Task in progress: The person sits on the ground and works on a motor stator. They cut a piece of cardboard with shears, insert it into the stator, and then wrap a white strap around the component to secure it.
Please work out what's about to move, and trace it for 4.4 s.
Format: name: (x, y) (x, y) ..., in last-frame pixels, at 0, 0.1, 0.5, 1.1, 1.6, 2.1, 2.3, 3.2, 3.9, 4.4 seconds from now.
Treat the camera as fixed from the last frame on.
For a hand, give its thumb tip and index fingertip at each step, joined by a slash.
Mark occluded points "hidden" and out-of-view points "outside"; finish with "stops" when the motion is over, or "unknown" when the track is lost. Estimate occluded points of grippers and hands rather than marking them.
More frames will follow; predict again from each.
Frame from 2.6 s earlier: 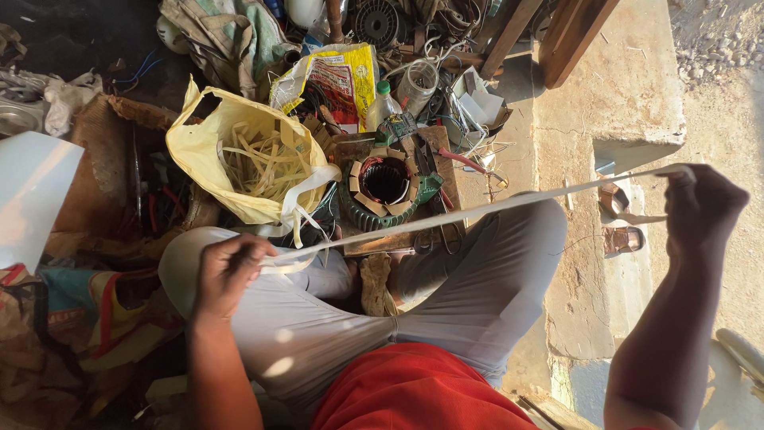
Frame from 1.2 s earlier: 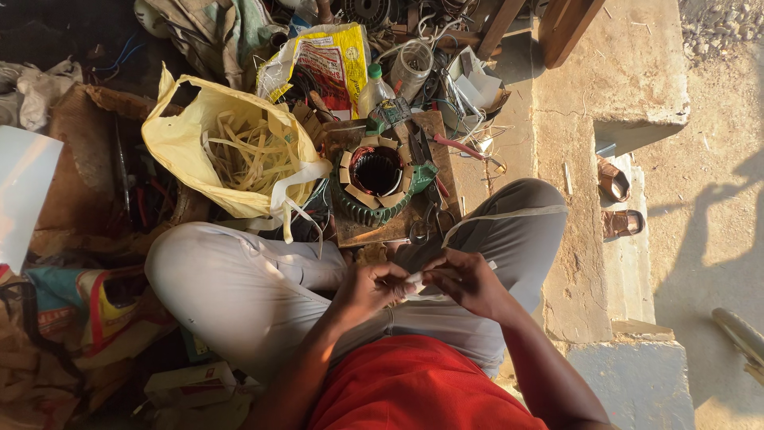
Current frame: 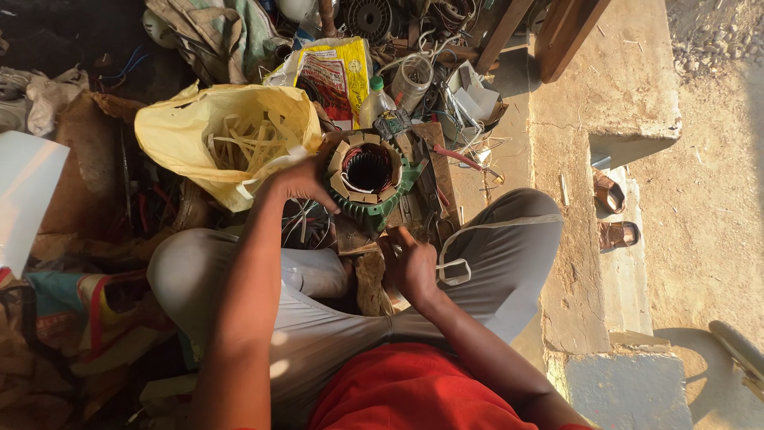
left hand: (335, 213)/(341, 135) (338, 216)/(335, 143) (395, 288)/(393, 265) (393, 279)/(406, 270) (387, 264)/(385, 249) (380, 234)/(370, 217) (379, 233)/(372, 218) (373, 227)/(377, 210) (372, 252)/(377, 240) (385, 239)/(381, 232)
right hand: (382, 242)/(388, 235) (383, 246)/(389, 236) (411, 271)/(408, 263) (411, 302)/(404, 247) (416, 256)/(408, 240) (403, 234)/(404, 227) (395, 233)/(397, 227) (391, 232)/(392, 227) (395, 252)/(390, 243) (399, 239)/(397, 232)

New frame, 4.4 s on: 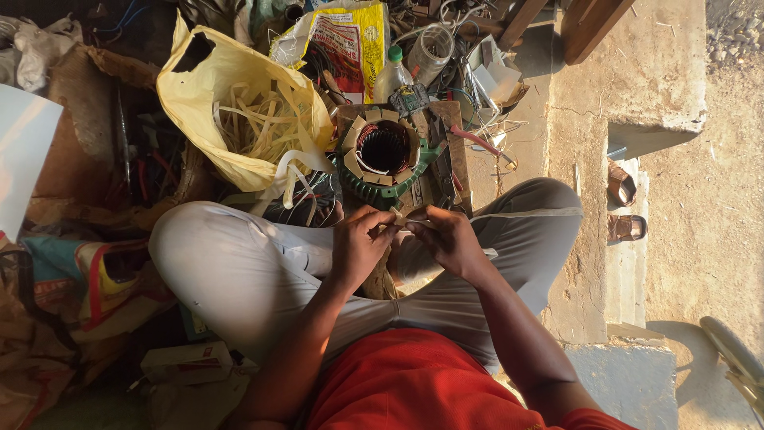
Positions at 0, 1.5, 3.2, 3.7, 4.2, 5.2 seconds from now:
white cloth strap: (485, 216) (496, 221) (465, 230) (590, 210) (574, 214) (526, 225)
green motor stator: (383, 155) (383, 155) (383, 155) (383, 155) (376, 163) (384, 177)
left hand: (397, 228)/(393, 221) (392, 219)/(376, 211) (383, 219)/(374, 218) (318, 151)/(326, 128) (322, 168)/(323, 147) (323, 238)/(337, 237)
right hand: (412, 229)/(410, 222) (403, 219)/(398, 214) (445, 204)/(449, 206) (715, 181)/(724, 188) unknown

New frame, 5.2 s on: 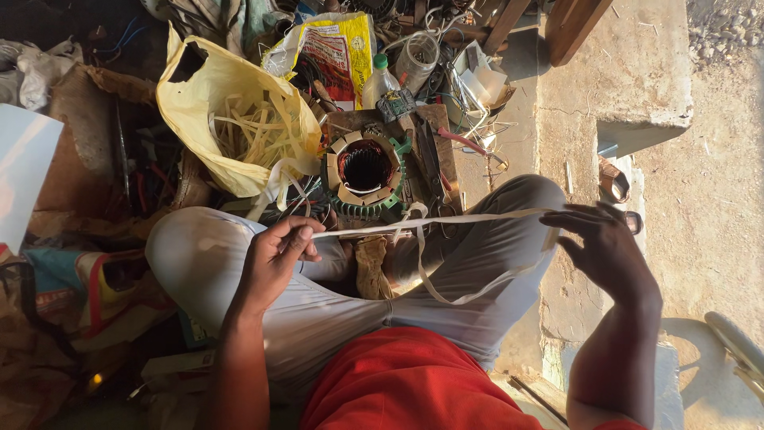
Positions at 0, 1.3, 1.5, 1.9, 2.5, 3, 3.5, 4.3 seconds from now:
white cloth strap: (507, 217) (484, 241) (435, 289) (490, 251) (493, 265) (462, 228) (430, 199) (401, 191)
left hand: (312, 238)/(327, 236) (374, 251)/(366, 241) (342, 240)/(337, 233) (370, 248)/(368, 235) (359, 243)/(357, 237) (371, 241)/(369, 244) (377, 250)/(371, 245) (383, 256)/(372, 248)
right hand: (555, 235)/(549, 221) (419, 257)/(414, 247) (429, 247)/(423, 239) (412, 250)/(397, 232) (427, 191)/(419, 182) (416, 181)/(398, 175) (407, 188)/(389, 176) (393, 180)/(377, 174)

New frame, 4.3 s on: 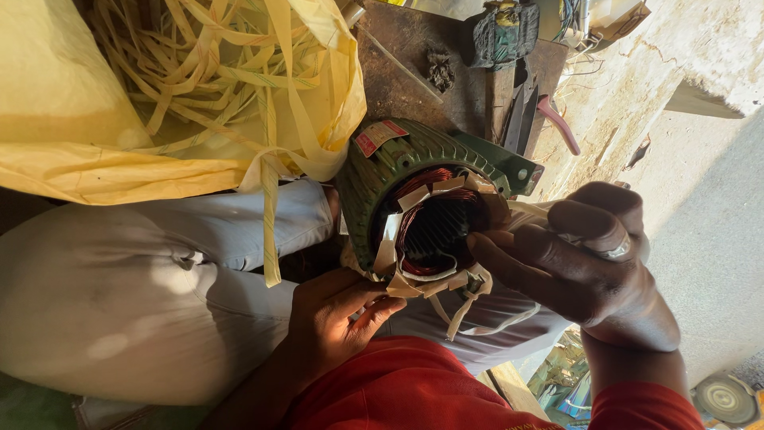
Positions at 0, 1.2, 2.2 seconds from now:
white cloth strap: (507, 322) (494, 323) (459, 315)
left hand: (400, 304)/(388, 289) (423, 352)/(411, 318) (441, 357)/(437, 269)
right hand: (481, 250)/(466, 246) (488, 267)/(498, 255) (463, 280)/(466, 266)

